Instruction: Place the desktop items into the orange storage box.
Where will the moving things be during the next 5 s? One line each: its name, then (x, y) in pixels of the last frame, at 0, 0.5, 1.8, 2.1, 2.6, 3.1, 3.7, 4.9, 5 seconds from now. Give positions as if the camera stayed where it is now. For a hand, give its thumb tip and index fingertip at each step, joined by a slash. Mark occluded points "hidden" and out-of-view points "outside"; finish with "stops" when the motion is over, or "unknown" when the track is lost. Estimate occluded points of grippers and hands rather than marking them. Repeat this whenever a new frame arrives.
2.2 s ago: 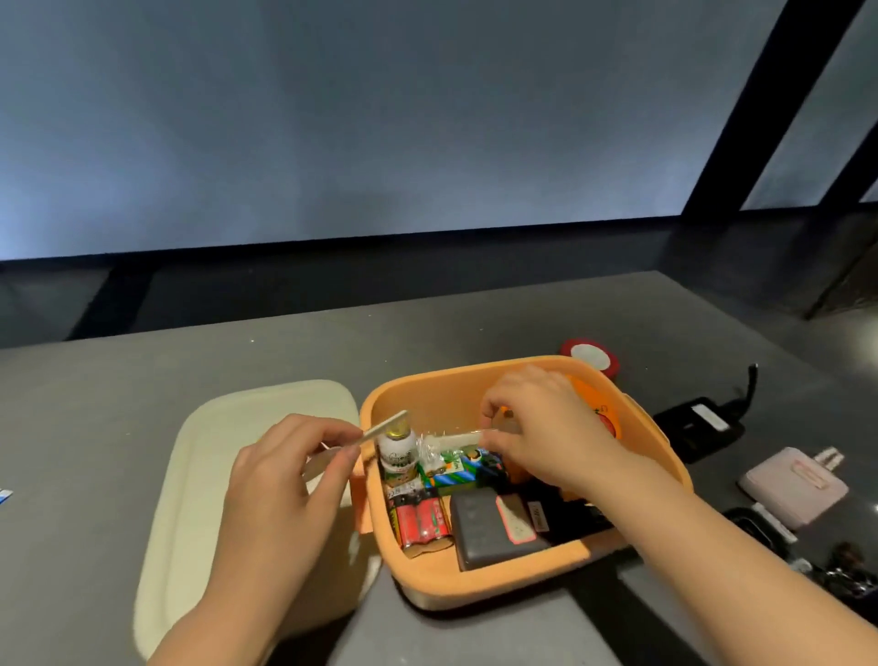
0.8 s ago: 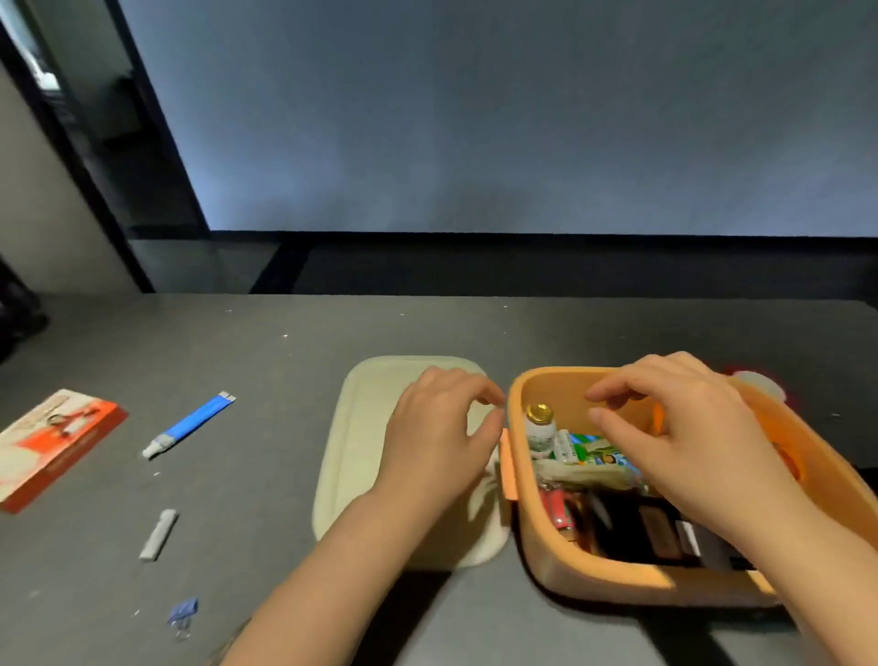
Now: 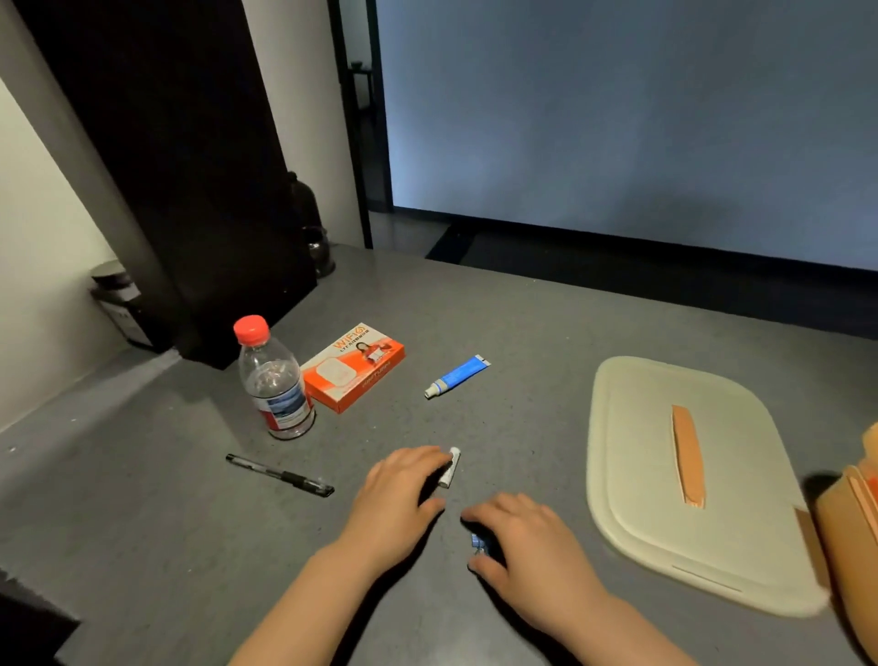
white AA battery: (450, 467) (475, 461) outside outside outside outside hidden hidden hidden
small blue wrapped item: (479, 544) (542, 518) hidden hidden hidden hidden hidden hidden hidden
orange and white WiFi box: (351, 365) (351, 365) (351, 365) (351, 365) (351, 365) (351, 365) (351, 365) (361, 375) (363, 385)
left hand: (447, 492)/(455, 444) (493, 483)/(482, 434) outside outside outside outside (353, 496)/(348, 468) (306, 384)/(257, 347) (305, 389)/(256, 351)
right hand: (467, 548)/(454, 508) (537, 500)/(532, 499) outside outside outside outside (478, 493)/(453, 472) (335, 408)/(378, 325) (354, 420)/(393, 339)

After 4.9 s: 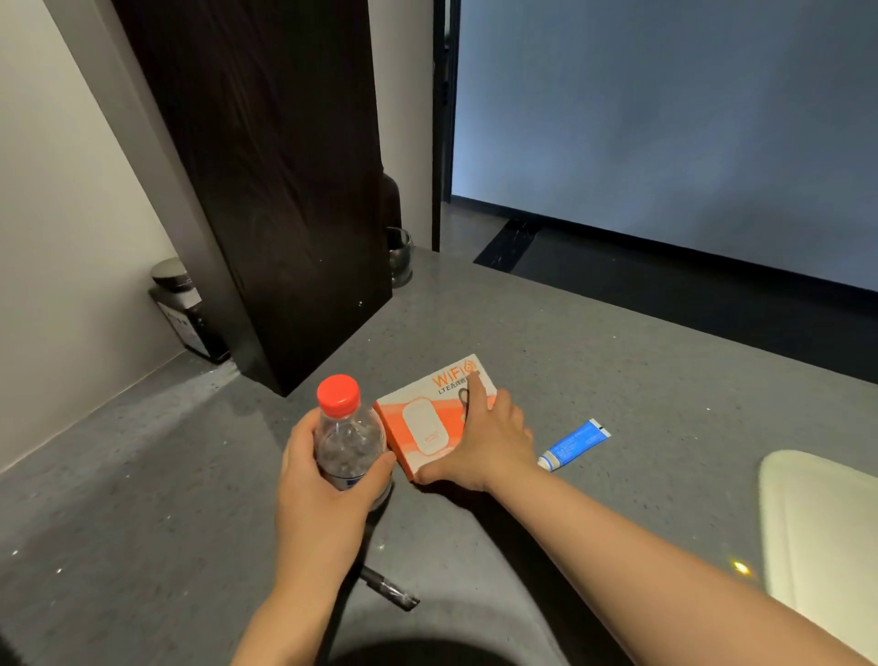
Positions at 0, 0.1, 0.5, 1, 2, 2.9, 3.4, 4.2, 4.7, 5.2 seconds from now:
water bottle with red cap: (350, 446) (349, 452) (350, 461) (492, 506) hidden outside outside outside outside outside
orange and white WiFi box: (436, 415) (438, 427) (430, 431) (559, 446) hidden hidden hidden outside outside outside
left hand: (398, 461)/(344, 410) (396, 468)/(341, 416) (399, 480)/(346, 423) (529, 528)/(488, 441) unknown
right hand: (419, 477)/(475, 369) (442, 496)/(493, 390) (456, 482)/(437, 384) (596, 552)/(621, 404) unknown

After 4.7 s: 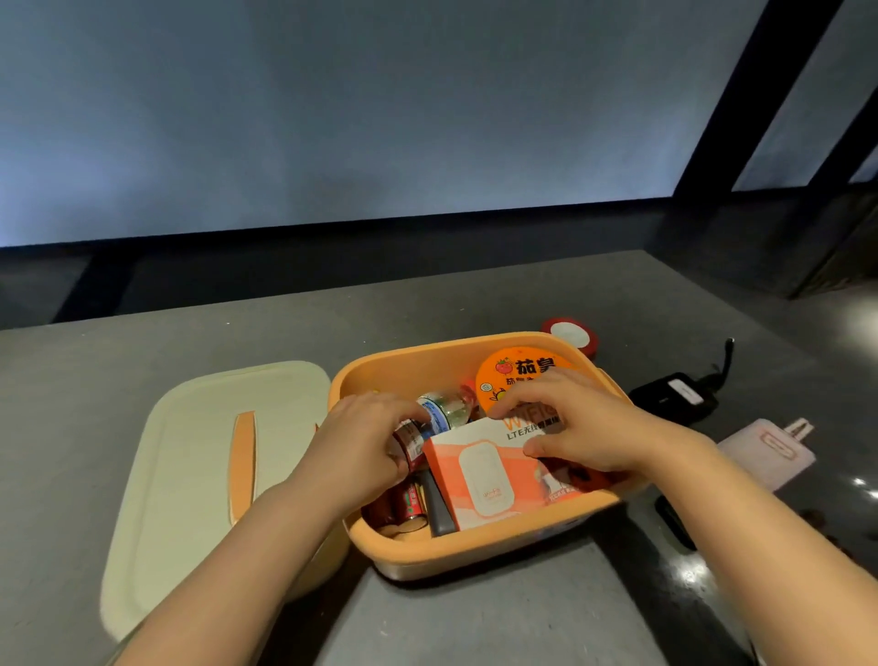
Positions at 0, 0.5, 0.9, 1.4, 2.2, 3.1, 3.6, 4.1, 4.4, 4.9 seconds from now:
orange and white WiFi box: (501, 470) (487, 469) (483, 470) (458, 473) (452, 464) stops
black pen: outside outside outside outside outside outside outside (298, 438) (439, 361) (439, 368)
blue tube with white cap: outside outside outside outside outside outside (123, 453) (534, 427) (565, 426) (535, 453)
left hand: (409, 459)/(434, 409) (403, 434)/(430, 397) (420, 423)/(439, 408) (404, 418)/(420, 419) outside outside outside (293, 472)/(283, 460) (436, 377)/(443, 364) (439, 380)/(442, 367)
right hand: (516, 449)/(485, 412) (507, 453)/(474, 406) (503, 428)/(507, 405) (485, 424)/(483, 409) (97, 529)/(74, 505) outside outside/(35, 457) (516, 428)/(522, 401) (557, 431)/(553, 406) (548, 442)/(550, 444)

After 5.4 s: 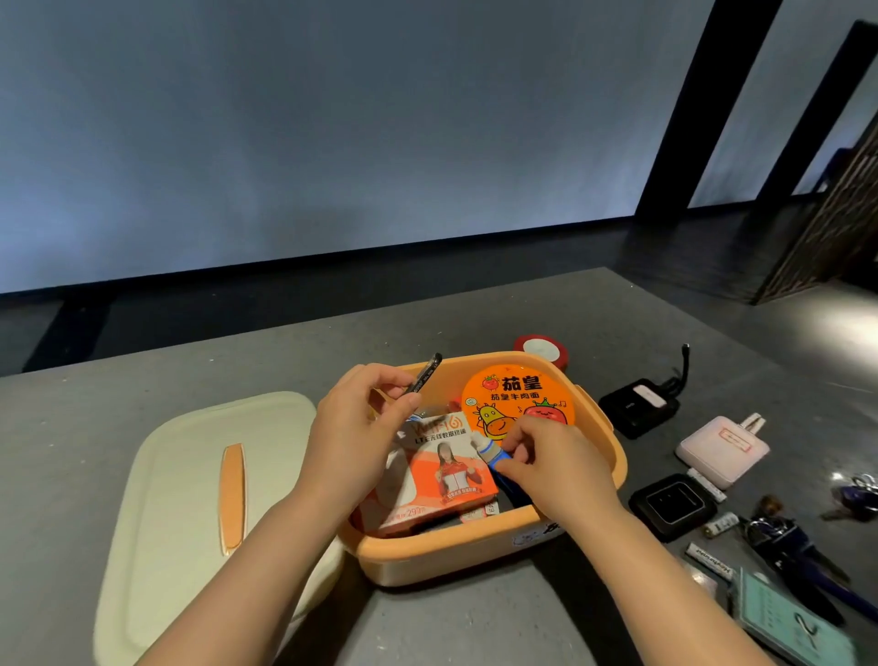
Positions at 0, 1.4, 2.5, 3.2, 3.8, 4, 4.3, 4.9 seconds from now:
orange storage box: (477, 471) (463, 467) (215, 544) outside outside stops
cream lid with orange handle: (219, 511) (219, 511) (14, 584) outside (173, 438) (169, 511) (185, 513) (205, 520)
black pen: (418, 383) (412, 409) (412, 409) (412, 409) hidden hidden hidden hidden
blue tube with white cap: (497, 459) (267, 559) (267, 559) (267, 559) (267, 559) hidden hidden hidden
left hand: (416, 390)/(418, 380) (362, 447)/(354, 402) outside outside (86, 442)/(102, 404) (143, 485)/(165, 453) (152, 491)/(177, 460) (168, 501)/(175, 469)
right hand: (497, 457)/(502, 451) (556, 409)/(573, 386) (368, 445)/(400, 414) (309, 462)/(332, 442) (393, 428)/(374, 409) (401, 416)/(383, 395) (297, 460)/(311, 416) (331, 444)/(324, 417)

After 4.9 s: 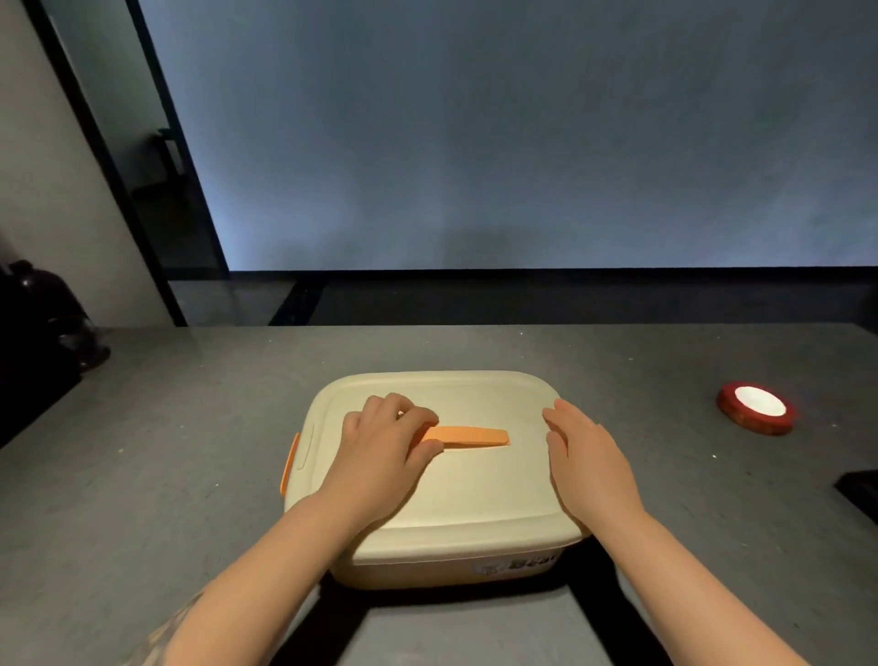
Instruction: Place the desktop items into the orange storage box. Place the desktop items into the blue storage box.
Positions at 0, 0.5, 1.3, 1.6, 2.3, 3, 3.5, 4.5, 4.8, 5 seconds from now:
orange storage box: (450, 567) (450, 567) (450, 567) (450, 567) (450, 567) (450, 567) (435, 556) (455, 532) hidden hidden
left hand: (441, 433)/(442, 412) (406, 412)/(389, 381) (563, 453)/(561, 415) (532, 433)/(546, 405) (324, 460)/(313, 454) (323, 455)/(309, 423) (352, 465)/(310, 423) (641, 547)/(641, 489) outside unknown
right hand: (557, 428)/(546, 405) (465, 444)/(464, 401) (563, 454)/(561, 465) (566, 450)/(562, 452) (406, 449)/(402, 409) (485, 436)/(505, 397) (554, 454)/(565, 416) outside/(840, 603) outside unknown

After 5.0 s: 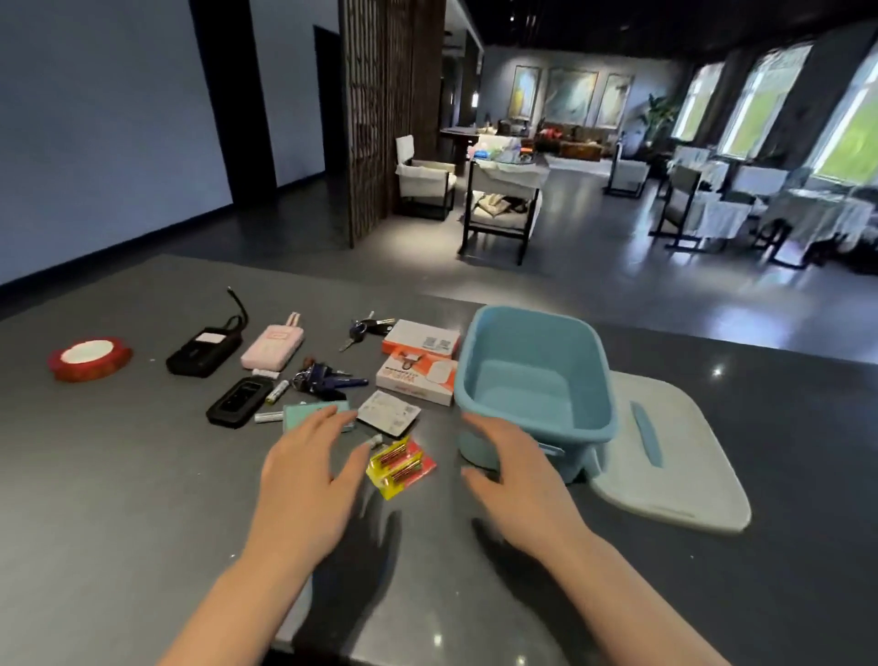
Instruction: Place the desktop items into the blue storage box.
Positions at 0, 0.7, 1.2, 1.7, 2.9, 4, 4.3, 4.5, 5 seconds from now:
blue storage box: (535, 387) (535, 387) (533, 381) (554, 407) (567, 396) stops
yellow and red battery pack: (399, 467) (399, 467) (399, 467) (399, 467) (400, 460) (438, 406) (522, 369) (499, 390) (495, 390)
white AA battery: (373, 441) (373, 441) (373, 441) (373, 441) (379, 444) (371, 406) (431, 370) (438, 366) (497, 374)
left hand: (365, 445)/(356, 408) (533, 414)/(532, 389) (611, 422)/(578, 425) (548, 387)/(541, 403) (387, 462)/(390, 431) (388, 411)/(379, 379) (449, 370)/(436, 341) (456, 365)/(444, 337) (507, 383)/(509, 358)
right hand: (465, 465)/(460, 409) (634, 455)/(644, 422) (647, 483)/(657, 459) (656, 408)/(682, 385) (416, 455)/(401, 433) (439, 425)/(456, 380) (516, 378)/(526, 362) (496, 398)/(508, 385) (531, 379)/(536, 358)

